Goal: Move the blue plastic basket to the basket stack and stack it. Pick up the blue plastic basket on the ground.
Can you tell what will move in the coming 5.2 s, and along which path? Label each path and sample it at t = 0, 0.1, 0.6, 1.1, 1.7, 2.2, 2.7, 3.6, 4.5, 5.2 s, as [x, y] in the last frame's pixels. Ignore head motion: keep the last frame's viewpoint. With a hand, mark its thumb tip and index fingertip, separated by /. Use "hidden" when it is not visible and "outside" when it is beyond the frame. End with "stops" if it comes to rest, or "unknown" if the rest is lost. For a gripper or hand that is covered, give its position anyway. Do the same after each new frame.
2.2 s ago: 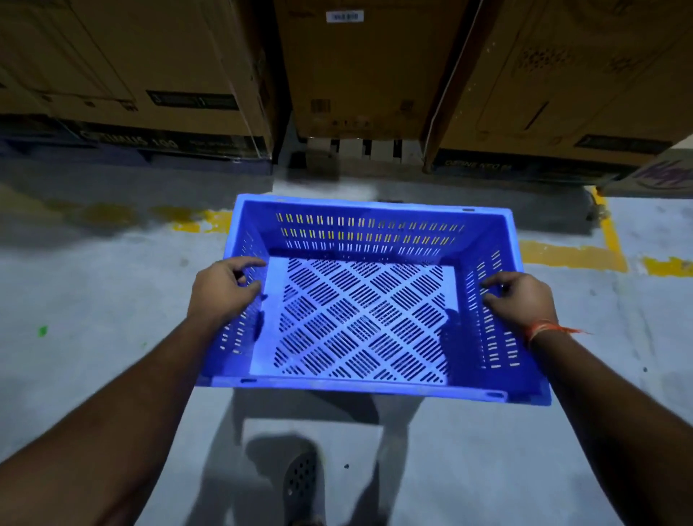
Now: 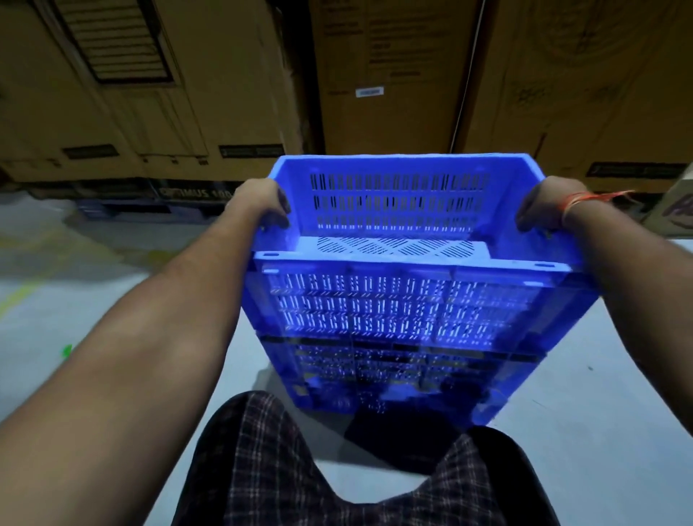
blue plastic basket with lattice bottom: [406, 249] [406, 250] [404, 246] [398, 248] [552, 177] stops
left hand: [287, 230]/[285, 217] [287, 231]/[284, 220] [289, 231]/[285, 220] [295, 225]/[287, 217] outside/[325, 1] outside unknown
right hand: [530, 231]/[532, 226] [525, 229]/[528, 225] [523, 232]/[520, 224] [521, 231]/[524, 222] outside/[639, 1] unknown

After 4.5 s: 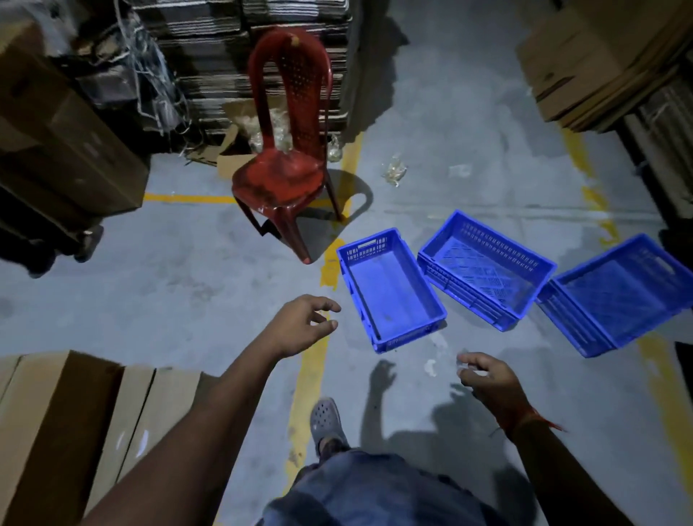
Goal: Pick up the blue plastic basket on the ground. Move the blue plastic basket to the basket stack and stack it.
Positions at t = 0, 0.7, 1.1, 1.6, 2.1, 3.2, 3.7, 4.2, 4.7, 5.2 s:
blue plastic basket with solid bottom: [391, 290] [391, 290] [391, 290] [391, 290] [386, 292] [396, 306] [450, 458] outside outside hidden
left hand: [335, 324]/[340, 313] [342, 216]/[349, 210] [364, 221]/[365, 225] [362, 253]/[365, 249] [368, 249]/[373, 249] [415, 218]/[417, 219] [524, 350]/[523, 352] outside outside unknown
right hand: [458, 374]/[457, 367] [402, 287]/[407, 282] [400, 290]/[405, 288] [402, 321]/[410, 326] [406, 318]/[413, 315] [392, 398]/[402, 380] outside outside unknown

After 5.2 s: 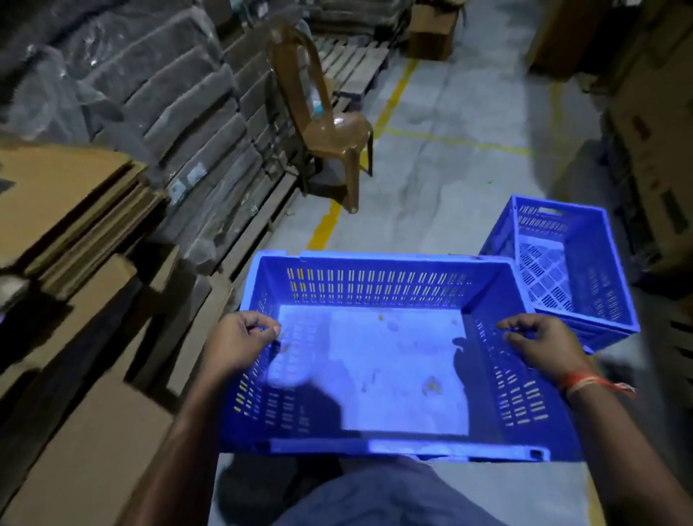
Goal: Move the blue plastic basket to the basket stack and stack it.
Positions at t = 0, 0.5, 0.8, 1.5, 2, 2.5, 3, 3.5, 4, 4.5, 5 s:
blue plastic basket with solid bottom: [390, 358] [382, 234] [417, 190] [509, 166] [553, 171] [597, 195] [593, 220] stops
left hand: [277, 331]/[275, 335] [307, 185]/[303, 187] [357, 145]/[355, 144] [487, 119]/[487, 117] [553, 132]/[552, 129] [597, 152]/[595, 150] [587, 174]/[589, 177] stops
right hand: [506, 340]/[502, 334] [482, 255]/[478, 246] [502, 217]/[501, 206] [568, 220]/[571, 207] [583, 227]/[587, 217] [623, 252]/[629, 248] [608, 277]/[615, 276] [610, 278]/[615, 275] [605, 275]/[612, 275] [611, 280]/[616, 280] [603, 277]/[611, 276]

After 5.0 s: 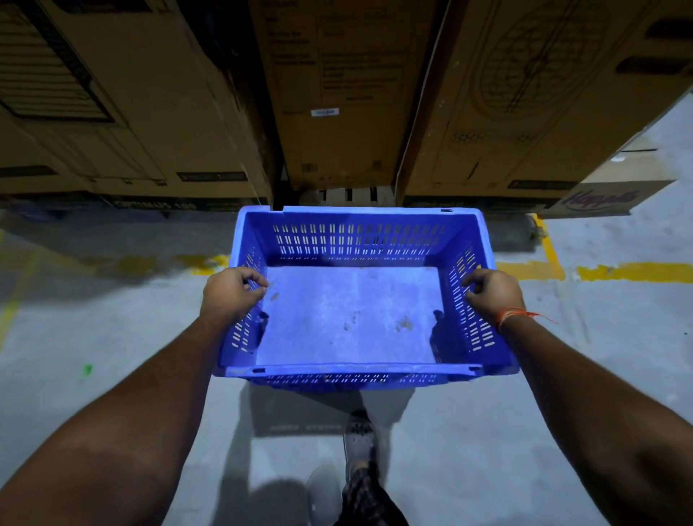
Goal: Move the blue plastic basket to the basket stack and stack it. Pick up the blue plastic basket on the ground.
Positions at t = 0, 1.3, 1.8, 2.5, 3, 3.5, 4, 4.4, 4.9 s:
blue plastic basket with solid bottom: [363, 296] [366, 314] [373, 313] [363, 318] [358, 303] [371, 303] [434, 321] [434, 321] hidden
left hand: [262, 290]/[262, 290] [263, 293]/[260, 293] [263, 293]/[261, 290] [266, 295]/[266, 294] [266, 292]/[265, 293] [279, 309]/[262, 289] [634, 365]/[622, 346] outside outside
right hand: [471, 298]/[464, 288] [469, 292]/[465, 283] [470, 291]/[468, 281] [473, 294]/[470, 285] [473, 294]/[468, 285] [469, 311]/[470, 281] outside outside outside

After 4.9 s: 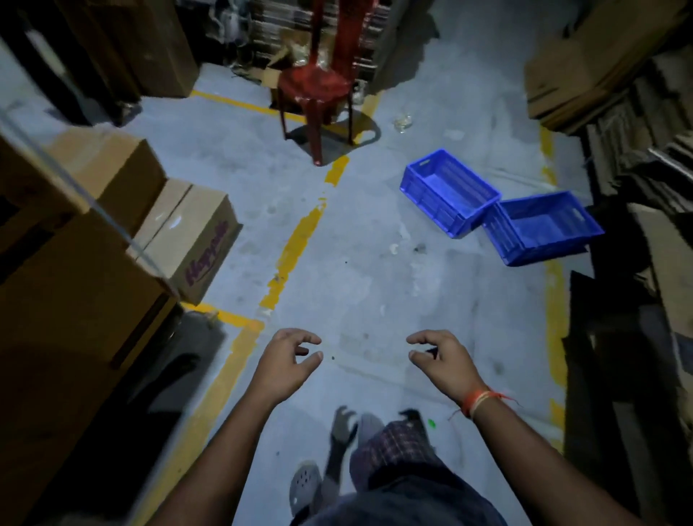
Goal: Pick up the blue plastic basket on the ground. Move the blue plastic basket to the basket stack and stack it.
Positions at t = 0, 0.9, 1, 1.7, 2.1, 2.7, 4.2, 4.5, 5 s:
blue plastic basket with lattice bottom: [449, 193] [449, 193] [449, 193] [449, 193] [449, 193] [452, 178] [527, 251] [523, 315] [554, 470]
left hand: [320, 356]/[320, 345] [404, 128]/[407, 126] [408, 114]/[411, 112] [449, 109]/[448, 111] [436, 157]/[431, 160] [438, 144]/[440, 145] [593, 195]/[596, 192] [639, 278]/[637, 291] outside
right hand: [412, 355]/[408, 344] [470, 171]/[470, 163] [469, 163]/[469, 154] [486, 156]/[488, 153] [476, 192]/[480, 194] [486, 188]/[489, 181] [492, 270]/[507, 263] [472, 319]/[481, 324] [465, 462]/[476, 474]

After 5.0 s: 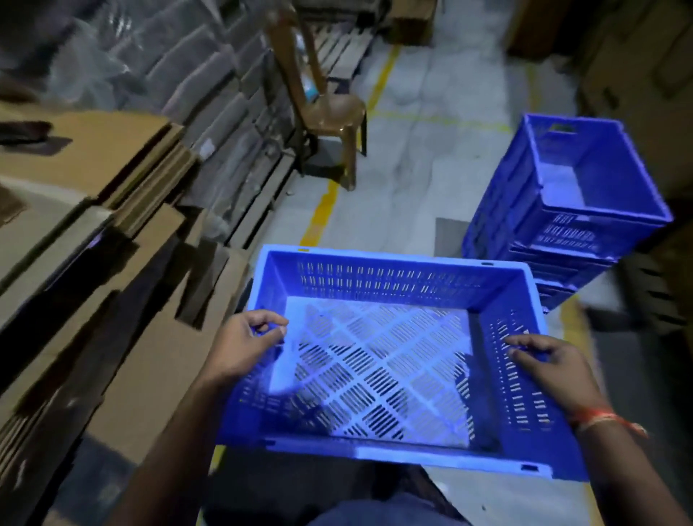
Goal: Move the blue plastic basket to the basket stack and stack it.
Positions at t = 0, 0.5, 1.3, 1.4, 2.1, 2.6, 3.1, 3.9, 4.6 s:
blue plastic basket with lattice bottom: [397, 361] [418, 231] [432, 130] [437, 122] [445, 98] [448, 104] [470, 100] [563, 119] [597, 140]
left hand: [285, 334]/[285, 330] [342, 186]/[341, 184] [390, 81]/[389, 80] [398, 70]/[397, 72] [422, 50]/[428, 45] [448, 53]/[453, 49] [480, 37]/[482, 38] [566, 52]/[567, 50] [604, 75]/[604, 76]
right hand: [510, 353]/[507, 343] [512, 217]/[510, 211] [502, 122]/[501, 119] [503, 116]/[503, 110] [495, 96]/[496, 92] [475, 106]/[476, 103] [491, 100]/[492, 97] [605, 127]/[602, 127] [642, 150]/[642, 149]

